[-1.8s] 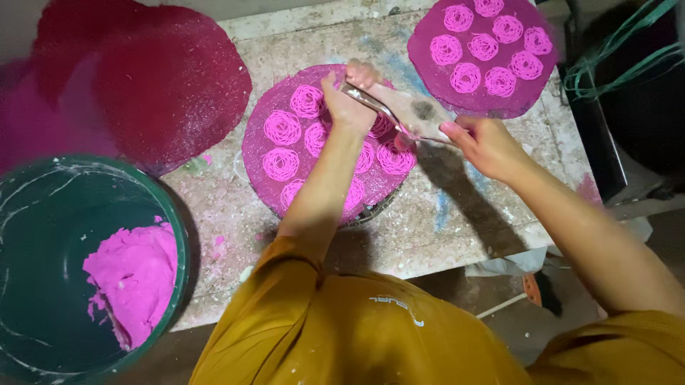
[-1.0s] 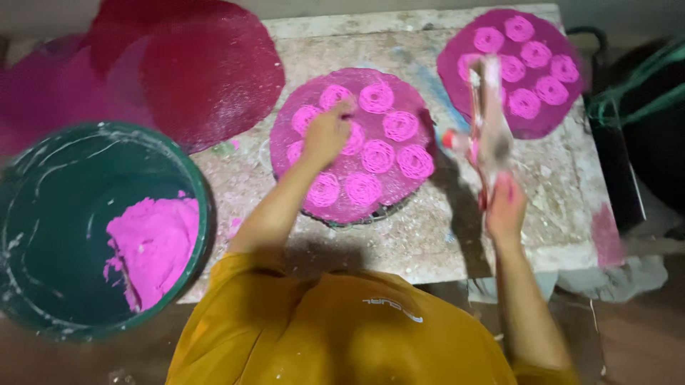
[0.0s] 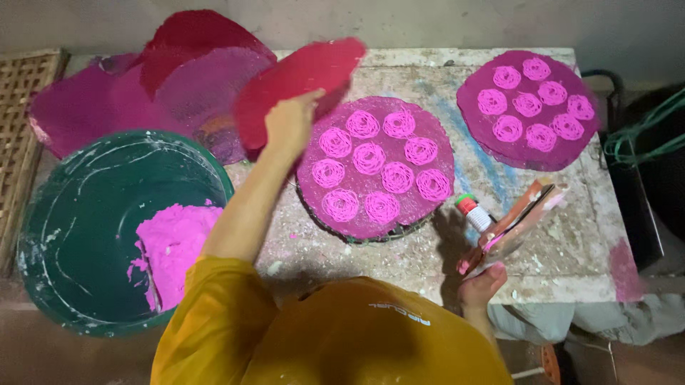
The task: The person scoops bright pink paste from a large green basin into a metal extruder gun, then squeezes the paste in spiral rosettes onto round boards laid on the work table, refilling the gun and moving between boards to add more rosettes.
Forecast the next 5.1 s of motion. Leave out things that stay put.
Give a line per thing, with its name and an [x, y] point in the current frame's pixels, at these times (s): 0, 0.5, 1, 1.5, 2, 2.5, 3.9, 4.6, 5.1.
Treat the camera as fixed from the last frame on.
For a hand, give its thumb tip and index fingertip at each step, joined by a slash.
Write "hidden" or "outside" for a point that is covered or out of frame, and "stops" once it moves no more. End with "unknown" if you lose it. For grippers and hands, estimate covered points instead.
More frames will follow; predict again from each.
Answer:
hand-lever paste extruder press: [507, 235] [519, 241] [475, 217] [371, 154] [232, 238] [230, 290] [147, 222] [148, 244] [151, 254]
round red mesh mat: [300, 91] [381, 151] [376, 132] stops
paste-covered knife: [153, 287] [153, 287] hidden hidden hidden hidden [134, 211] hidden hidden
left hand: [314, 103]/[322, 94] [384, 204]/[395, 193] [124, 239]/[105, 231] [99, 322]/[126, 300] [222, 252]/[181, 200] [227, 276]/[241, 253] [164, 209]/[111, 198] [166, 229]/[103, 228] [171, 233]/[111, 232]
right hand: [503, 267]/[476, 251] [516, 273]/[486, 254] [480, 253]/[447, 254] [391, 182]/[365, 188] [292, 239]/[277, 207] [249, 257]/[267, 240] [165, 208]/[142, 208] [266, 207]/[267, 204] [229, 172]/[237, 170]

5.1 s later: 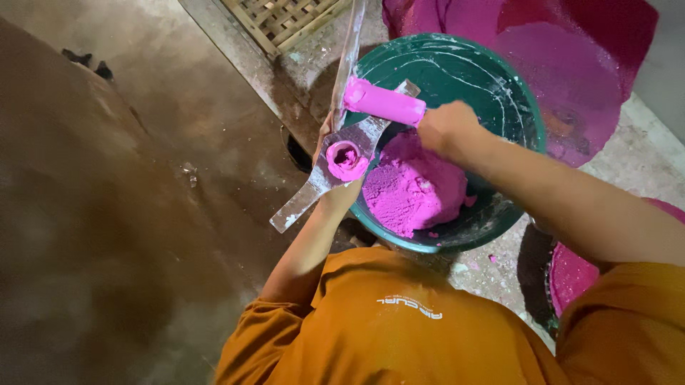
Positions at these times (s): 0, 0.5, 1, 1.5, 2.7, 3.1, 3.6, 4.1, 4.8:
hand-lever paste extruder press: [345, 150] [347, 150] [344, 142] [356, 114] [411, 115] [415, 142] [403, 140] [418, 151] [395, 149]
paste-covered knife: hidden [397, 187] [423, 175] [465, 154] [459, 155] [476, 179] [501, 188] [518, 224] [438, 178]
left hand: [369, 147]/[342, 108] [368, 148]/[342, 108] [368, 140]/[343, 105] [372, 117]/[348, 87] [418, 137]/[415, 101] [421, 148]/[417, 94] [412, 158]/[410, 106] [428, 161]/[425, 97] [397, 174]/[403, 154]
right hand: [428, 130]/[432, 133] [412, 195]/[403, 187] [411, 177]/[406, 163] [498, 161]/[477, 151] [464, 182]/[461, 155] [485, 182]/[473, 181] [516, 199]/[504, 170] [532, 231]/[516, 204] [478, 191]/[459, 171]

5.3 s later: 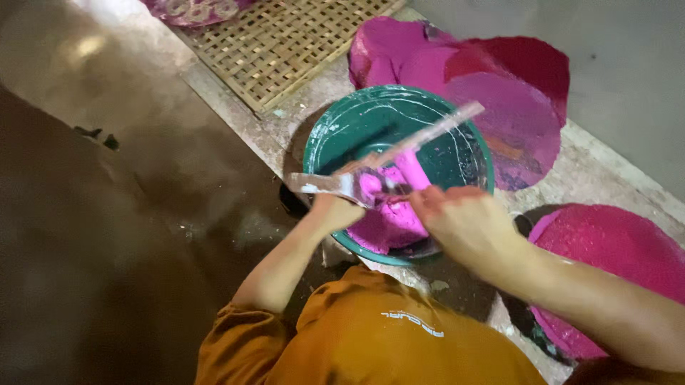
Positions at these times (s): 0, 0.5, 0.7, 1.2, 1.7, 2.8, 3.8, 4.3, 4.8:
hand-lever paste extruder press: [369, 182] [336, 135] [339, 129] [532, 310] [603, 350] [570, 342] [563, 317] [557, 337] [560, 298]
paste-covered knife: [398, 198] [381, 197] [377, 197] [417, 262] stops
left hand: [375, 194]/[378, 154] [355, 148]/[329, 117] [353, 163]/[354, 156] [491, 322]/[513, 304] [557, 373]/[580, 352] [527, 239]/[542, 250] [496, 273]/[510, 269] [508, 216]/[575, 238] [504, 196]/[519, 221]
right hand: [438, 214]/[427, 202] [412, 228]/[404, 207] [406, 213]/[394, 192] [627, 380]/outside outside/[660, 377] outside [591, 371]/[570, 367] [598, 382]/outside [591, 337]/[574, 367]

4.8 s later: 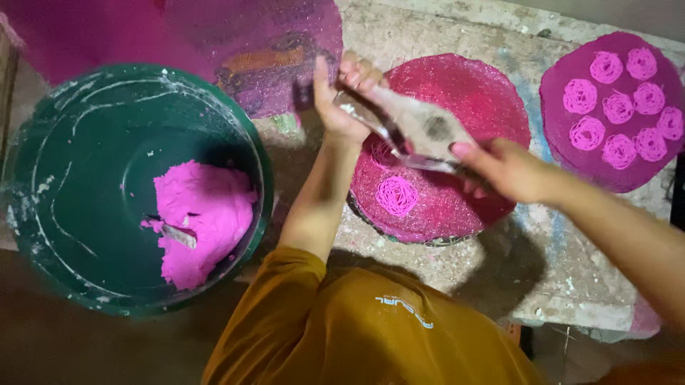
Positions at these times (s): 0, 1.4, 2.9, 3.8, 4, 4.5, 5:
hand-lever paste extruder press: [417, 128] [441, 100] [431, 59] [439, 113] [437, 125] [449, 113] [453, 91]
left hand: [315, 58]/[342, 76] [355, 94]/[356, 69] [373, 26]/[397, 49] [353, 39]/[373, 67] [360, 51]/[377, 76] [372, 50]/[384, 67] [407, 66]/[435, 96]
right hand: [456, 146]/[462, 175] [478, 126]/[461, 146] [465, 76]/[473, 103] [472, 133]/[477, 148] [472, 138]/[480, 164] [481, 128]/[489, 147] [486, 114]/[495, 135]

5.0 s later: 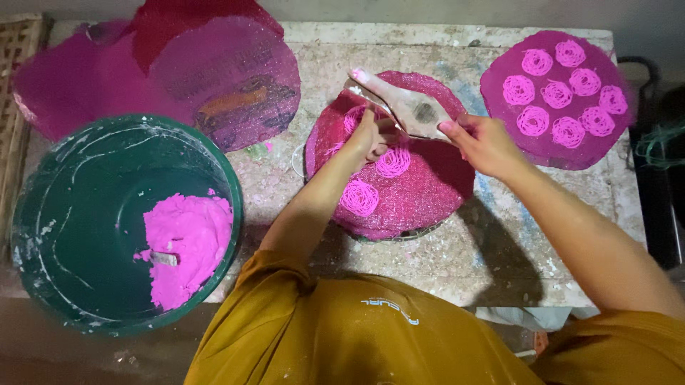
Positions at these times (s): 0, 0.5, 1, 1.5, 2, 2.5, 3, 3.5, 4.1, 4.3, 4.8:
hand-lever paste extruder press: [412, 112] [398, 84] [260, 281] [190, 214] [115, 208] [129, 214] [113, 179] [136, 165] [132, 186] [125, 180] [131, 175]
paste-covered knife: [162, 258] [162, 258] [187, 229] [202, 213] [211, 202] [184, 120] [169, 122] [173, 126] [162, 116] [136, 118] [178, 144]
left hand: [371, 99]/[404, 121] [365, 135]/[355, 109] [254, 298]/[281, 286] [158, 238]/[179, 227] [140, 204]/[80, 190] [143, 249]/[156, 228] [151, 207]/[154, 184] [187, 174]/[176, 163] [171, 194]/[60, 149] [174, 181]/[48, 149] [156, 174]/[128, 161]
right hand: [445, 127]/[460, 144] [427, 129]/[434, 118] [319, 270]/[337, 232] [263, 148]/[248, 132] [239, 209]/[238, 183] [246, 113]/[237, 115] [234, 138]/[211, 118] [230, 149]/[217, 141] [217, 126]/[199, 105] [204, 136]/[174, 115] [232, 142]/[212, 129]

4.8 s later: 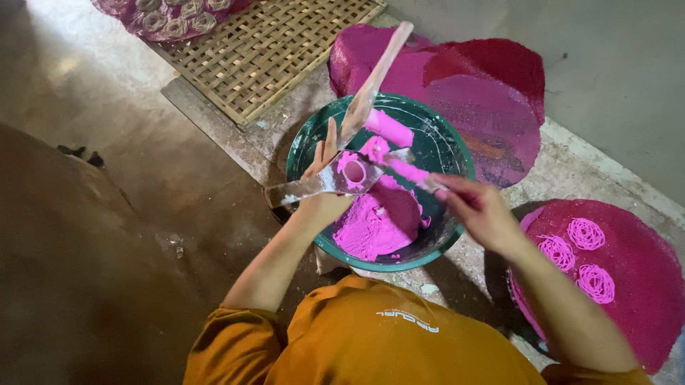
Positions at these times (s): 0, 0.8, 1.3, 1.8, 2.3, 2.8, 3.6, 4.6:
hand-lever paste extruder press: [350, 163] [309, 166] [316, 187] [352, 194] [359, 208] [360, 192] [321, 165] [321, 135]
paste-covered knife: [409, 171] [388, 200] [381, 237] [421, 227] [383, 221] [382, 208] [375, 161] [365, 223]
left hand: [365, 174]/[356, 153] [330, 171]/[314, 143] [329, 179]/[304, 152] [364, 205]/[353, 158] [368, 230]/[367, 189] [365, 205]/[373, 169] [343, 174]/[338, 156] [337, 171]/[339, 156]
right hand: [440, 195]/[431, 176] [447, 218]/[422, 199] [402, 261]/[382, 243] [460, 236]/[445, 231] [411, 235]/[397, 223] [415, 224]/[407, 214] [426, 192]/[421, 176] [381, 193]/[384, 151]

